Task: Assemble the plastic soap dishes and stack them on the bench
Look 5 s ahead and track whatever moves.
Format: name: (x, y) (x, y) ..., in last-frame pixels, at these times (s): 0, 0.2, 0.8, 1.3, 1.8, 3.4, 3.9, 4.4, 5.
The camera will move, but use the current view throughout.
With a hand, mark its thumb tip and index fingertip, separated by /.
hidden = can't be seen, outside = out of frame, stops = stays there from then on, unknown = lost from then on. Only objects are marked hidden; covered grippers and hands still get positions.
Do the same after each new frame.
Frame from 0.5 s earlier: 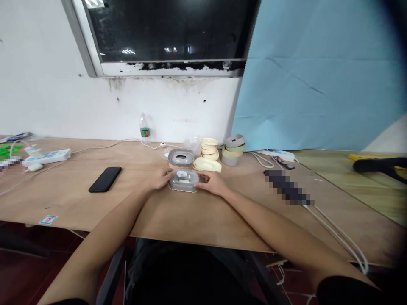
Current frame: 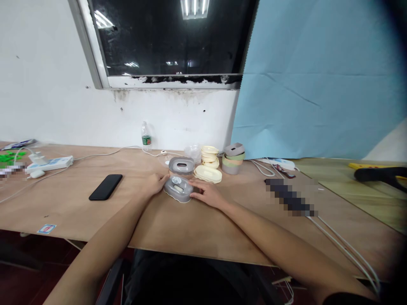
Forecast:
clear plastic lid: (177, 185) (178, 183) (165, 177) (139, 163) (133, 163) stops
grey soap dish with cream base: (179, 190) (178, 189) (166, 180) (140, 167) (133, 165) (131, 168) stops
cream soap dish base: (208, 174) (208, 174) (208, 174) (207, 172) (208, 174) (187, 195) (188, 200) stops
grey slotted soap dish body: (181, 165) (181, 165) (181, 165) (181, 165) (181, 165) (181, 165) (181, 165) (183, 166) (190, 173)
left hand: (170, 175)/(164, 186) (174, 174)/(172, 174) (171, 181)/(169, 175) (145, 171)/(145, 165) (135, 170)/(136, 164) unknown
right hand: (191, 195)/(187, 183) (188, 194)/(186, 182) (196, 187)/(193, 180) (203, 178)/(201, 176) (221, 168)/(220, 167) (190, 201)/(191, 175) (197, 181)/(198, 172) (198, 182)/(198, 169) (206, 179)/(204, 164)

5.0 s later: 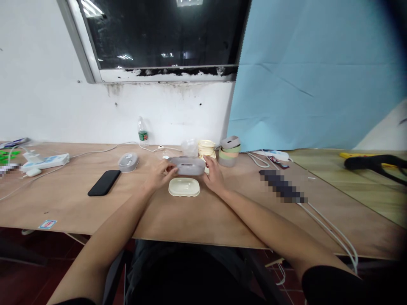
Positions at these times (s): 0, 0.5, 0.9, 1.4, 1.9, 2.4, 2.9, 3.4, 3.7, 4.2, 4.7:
grey slotted soap dish body: (186, 166) (192, 172) (186, 172) (182, 179) (183, 182) stops
clear plastic lid: hidden hidden hidden hidden hidden hidden hidden hidden hidden (173, 148) (184, 165)
left hand: (176, 169)/(175, 167) (183, 186)/(182, 164) (179, 184)/(176, 163) (175, 188)/(177, 175) unknown
right hand: (203, 171)/(201, 157) (203, 168)/(204, 156) (199, 173)/(196, 163) (195, 185)/(192, 172) (195, 191)/(192, 177) (196, 194)/(193, 180) (195, 188)/(192, 174) (195, 186)/(192, 178) (195, 184)/(193, 179) (200, 171)/(199, 166) (195, 177)/(198, 159)

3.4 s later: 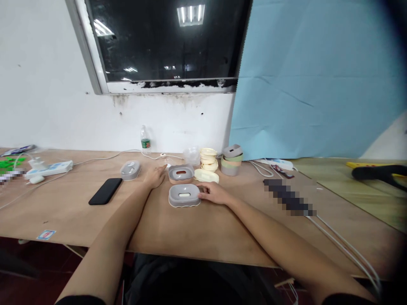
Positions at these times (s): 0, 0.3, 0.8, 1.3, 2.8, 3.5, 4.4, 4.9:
grey slotted soap dish body: (184, 195) (185, 195) (185, 195) (185, 195) (184, 195) (184, 196) (180, 195) (162, 185)
clear plastic lid: hidden hidden (176, 157) (187, 174) (184, 190) (184, 191) (180, 192) (162, 182)
left hand: (166, 175)/(168, 165) (164, 175)/(163, 173) (166, 167)/(166, 170) (178, 179)/(176, 168) (175, 187)/(175, 191) (176, 187)/(178, 185) (183, 198)/(184, 184) (166, 185)/(166, 178)
right hand: (198, 196)/(195, 187) (198, 194)/(195, 188) (203, 181)/(202, 175) (198, 187)/(201, 168) (195, 204)/(192, 183) (197, 203)/(193, 184) (187, 206)/(188, 199) (190, 204)/(188, 196)

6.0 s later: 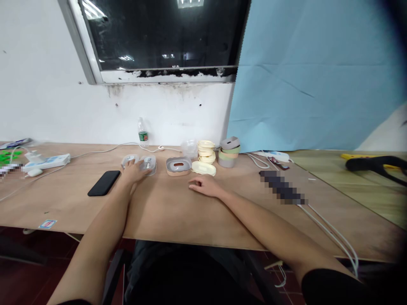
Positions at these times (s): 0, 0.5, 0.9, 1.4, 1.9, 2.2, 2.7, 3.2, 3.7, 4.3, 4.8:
cream soap dish base: (204, 169) (201, 167) (201, 167) (201, 168) (189, 183) (191, 184) (190, 191) stops
grey slotted soap dish body: (178, 164) (178, 164) (178, 164) (179, 165) (175, 162) (175, 162) (174, 159) (189, 163) (186, 168) (186, 172) (188, 184)
orange slotted soap dish body: (178, 174) (178, 174) (178, 174) (181, 173) (178, 171) (175, 171) (174, 170) (174, 166) stops
left hand: (150, 169)/(143, 161) (151, 170)/(143, 161) (157, 167)/(152, 158) (178, 183)/(180, 174) (175, 178)/(176, 170) (166, 171)/(168, 167) (164, 168)/(165, 165) (176, 174)/(176, 162) (176, 174)/(172, 162) (178, 181)/(176, 164) (179, 196)/(184, 173)
right hand: (191, 186)/(189, 182) (200, 172)/(200, 173) (200, 171)/(200, 171) (200, 175)/(202, 172) (191, 185)/(192, 182) (193, 180)/(193, 177) (195, 177)/(192, 170) (201, 169)/(203, 157) (204, 172)/(197, 163) (196, 183)/(198, 170) (198, 193)/(197, 180)

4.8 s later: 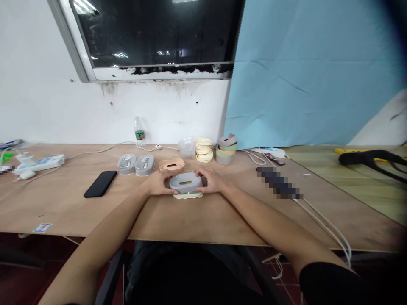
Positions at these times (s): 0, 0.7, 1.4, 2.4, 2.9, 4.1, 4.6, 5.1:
cream soap dish base: (188, 194) (186, 186) (185, 183) (183, 183) (184, 181) hidden hidden hidden
clear plastic lid: hidden hidden (187, 145) (183, 144) (181, 165) (184, 175) stops
left hand: (178, 194)/(182, 171) (178, 190)/(178, 170) (180, 190)/(180, 171) (179, 190)/(179, 169) (170, 168)/(170, 162) (173, 173)/(171, 176) (178, 185)/(177, 168) (179, 189)/(178, 168)
right hand: (196, 191)/(195, 178) (193, 187)/(188, 167) (197, 190)/(191, 170) (189, 146)/(189, 144) (198, 169)/(197, 168) (193, 171)/(202, 181) (193, 170)/(201, 179) (196, 166)/(202, 177)

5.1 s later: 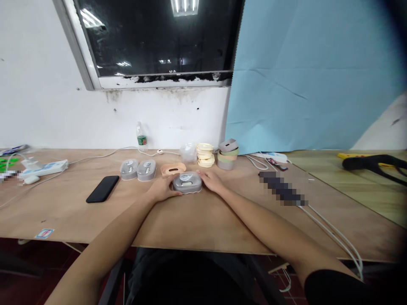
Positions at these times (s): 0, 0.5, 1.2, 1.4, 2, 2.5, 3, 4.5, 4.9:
grey slotted soap dish body: (187, 183) (185, 180) (177, 167) (137, 152) (128, 161) stops
clear plastic lid: (187, 179) (185, 177) (177, 165) (136, 150) (128, 158) stops
left hand: (180, 194)/(179, 174) (178, 191)/(179, 170) (170, 177)/(168, 160) (142, 162)/(125, 150) (136, 167)/(116, 160) (136, 168)/(116, 160) (136, 169)/(115, 159) (138, 169)/(118, 162) (137, 168)/(119, 163)
right hand: (198, 172)/(204, 182) (199, 169)/(199, 178) (200, 167)/(198, 167) (196, 172)/(196, 172) (195, 174)/(195, 174) (195, 174)/(195, 175) (200, 170)/(201, 169) (203, 154)/(201, 152) (206, 150)/(204, 147)

